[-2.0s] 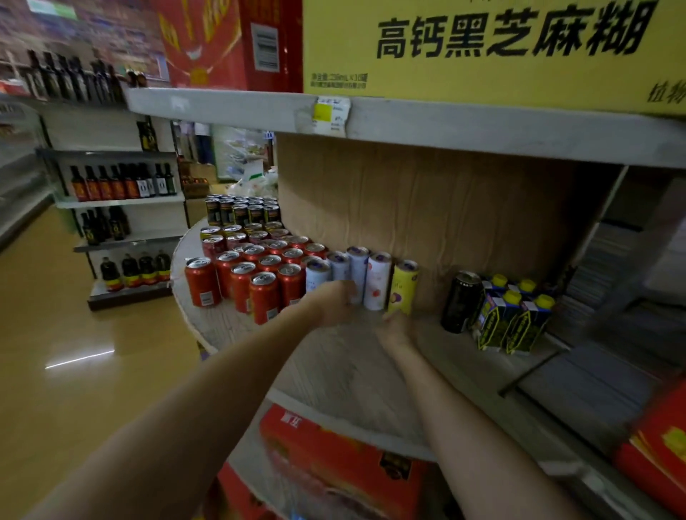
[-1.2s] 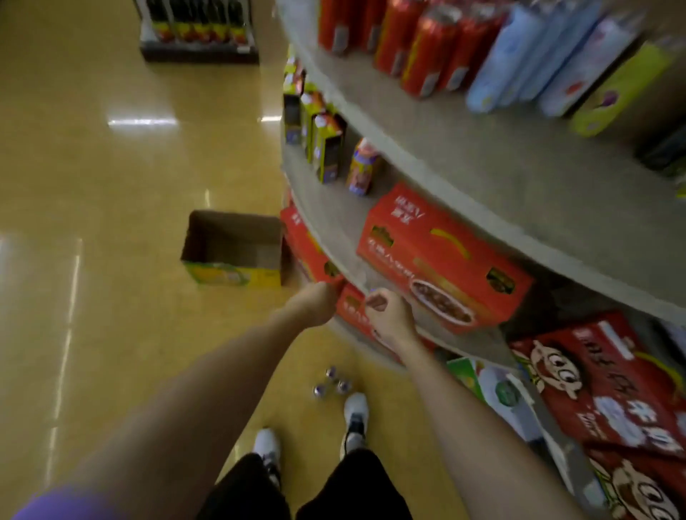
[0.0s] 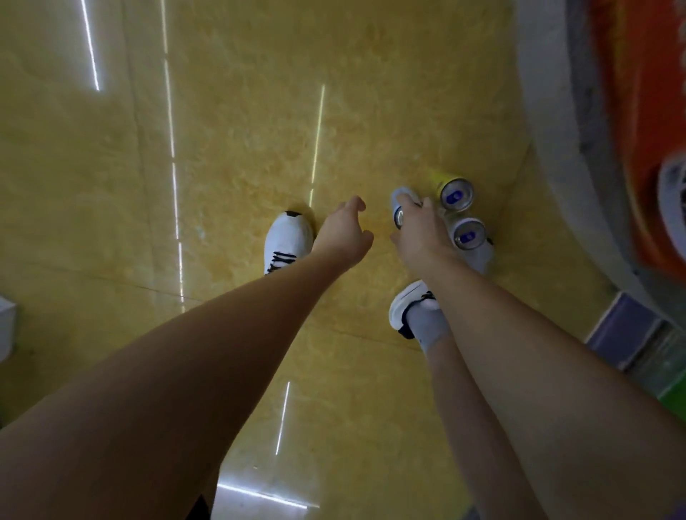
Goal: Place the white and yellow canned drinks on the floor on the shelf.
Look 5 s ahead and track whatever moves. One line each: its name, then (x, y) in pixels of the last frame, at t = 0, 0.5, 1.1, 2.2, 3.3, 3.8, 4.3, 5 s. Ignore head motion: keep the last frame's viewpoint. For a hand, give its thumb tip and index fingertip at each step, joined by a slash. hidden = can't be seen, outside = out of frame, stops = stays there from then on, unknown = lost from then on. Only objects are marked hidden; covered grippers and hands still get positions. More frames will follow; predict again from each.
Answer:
pale blue-white drink can: (404, 207) (387, 234) hidden hidden hidden hidden hidden hidden
left hand: (362, 233)/(360, 208) (326, 258)/(337, 210) unknown
right hand: (401, 228)/(401, 199) (371, 250)/(403, 211) unknown

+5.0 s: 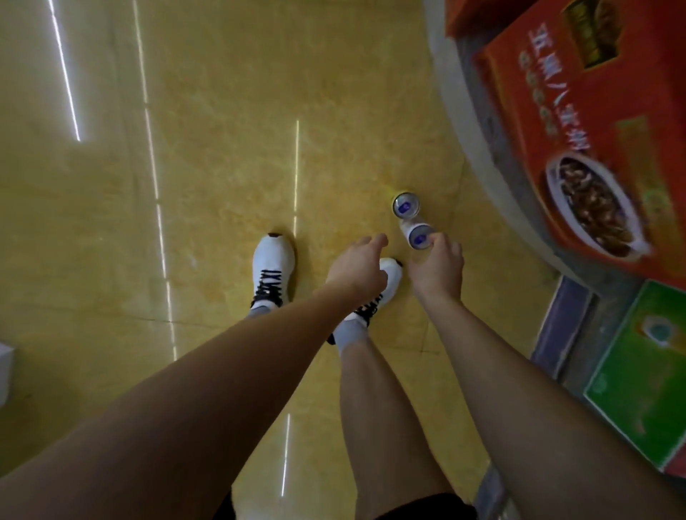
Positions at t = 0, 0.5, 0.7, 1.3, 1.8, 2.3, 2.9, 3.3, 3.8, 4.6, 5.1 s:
white drink can with red fruit print: (417, 234) (413, 235) (412, 247) hidden hidden hidden hidden hidden hidden hidden hidden
left hand: (373, 270)/(382, 242) (374, 270)/(377, 239) (363, 292)/(367, 250) unknown
right hand: (409, 260)/(425, 243) (401, 242)/(421, 228) (400, 257)/(423, 237) unknown

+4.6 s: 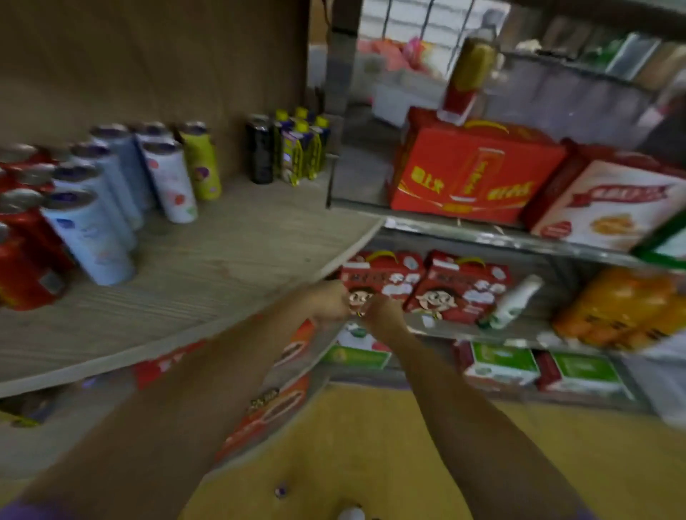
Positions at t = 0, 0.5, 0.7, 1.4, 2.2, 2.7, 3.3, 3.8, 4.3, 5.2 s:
yellow drink can: (282, 490) (282, 490) (282, 490) (285, 498) (295, 490) (334, 418) (335, 311) (257, 242) (227, 194) (218, 179)
right hand: (362, 324)/(364, 320) (349, 448)/(351, 435) (337, 473)/(336, 460) (298, 515)/(301, 501) (309, 501)/(310, 481) (342, 440)/(339, 411) (328, 351)/(332, 308) (236, 269)/(260, 241) (205, 215)/(231, 195) (219, 193)/(229, 179)

